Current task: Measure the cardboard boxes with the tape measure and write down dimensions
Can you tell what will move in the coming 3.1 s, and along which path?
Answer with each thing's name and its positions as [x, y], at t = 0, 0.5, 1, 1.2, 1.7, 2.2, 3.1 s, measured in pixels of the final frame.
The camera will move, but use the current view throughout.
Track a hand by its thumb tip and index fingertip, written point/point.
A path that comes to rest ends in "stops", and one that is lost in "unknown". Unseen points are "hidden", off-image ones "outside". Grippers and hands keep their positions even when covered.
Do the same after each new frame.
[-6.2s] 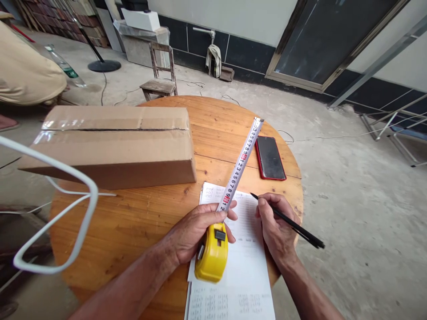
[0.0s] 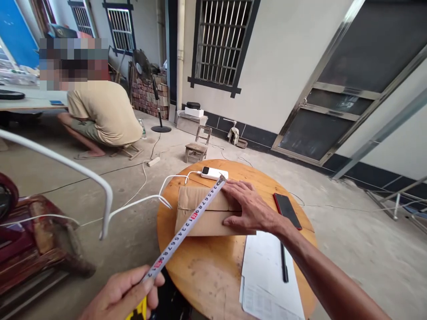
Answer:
yellow tape measure: hidden [116, 276] [118, 256] [119, 248] [125, 227] [127, 227] [120, 236]
right hand: [226, 222]/[219, 188] [242, 213]/[245, 182] [241, 224]/[246, 191] [241, 224]/[246, 191] [240, 224]/[244, 192] stops

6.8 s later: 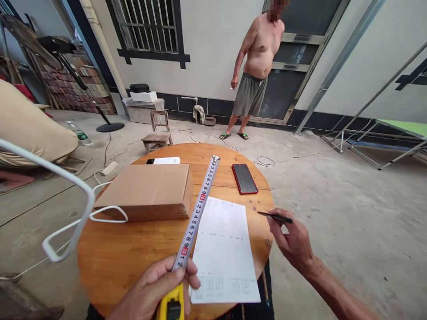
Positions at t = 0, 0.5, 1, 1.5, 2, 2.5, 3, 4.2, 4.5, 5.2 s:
yellow tape measure: hidden [227, 245] [227, 240] [225, 239] [224, 237] stops
black pen: [276, 216] [275, 218] [258, 211] [266, 211] [259, 210] stops
right hand: [270, 220]/[267, 218] [263, 211]/[260, 211] [244, 201]/[242, 202] [246, 202]/[243, 202] [242, 202]/[239, 205] stops

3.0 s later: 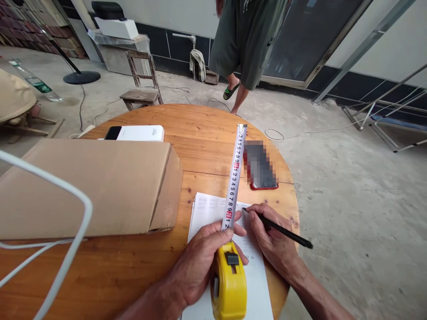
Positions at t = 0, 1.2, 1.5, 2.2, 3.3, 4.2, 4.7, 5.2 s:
black pen: [278, 228] [282, 227] [279, 227] [280, 228] [282, 226] [285, 225] [286, 226] [294, 228]
right hand: [253, 214]/[247, 214] [256, 213]/[251, 215] [255, 214]/[248, 215] [254, 215]/[249, 217] [256, 213]/[250, 214] [259, 213]/[254, 215] [258, 213]/[253, 216] [262, 213]/[258, 216]

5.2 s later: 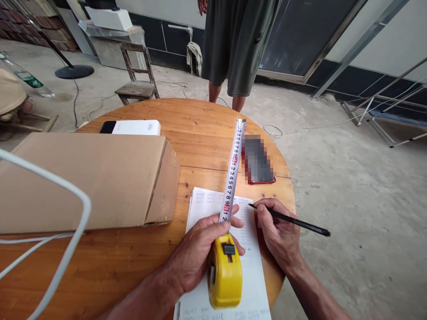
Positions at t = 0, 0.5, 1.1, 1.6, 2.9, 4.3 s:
yellow tape measure: [225, 271] [225, 271] [224, 272] [224, 272] [225, 292] outside
black pen: [290, 220] [284, 218] [282, 219] [282, 219] [266, 229] [238, 203]
left hand: [231, 221]/[241, 226] [232, 220]/[241, 225] [231, 220]/[241, 225] [231, 221]/[241, 226] [236, 232]/[248, 240] [246, 285]/[269, 311]
right hand: [259, 206]/[255, 209] [257, 205]/[253, 208] [256, 205]/[251, 208] [255, 206]/[251, 209] [250, 210]/[244, 200] [238, 214]/[231, 204]

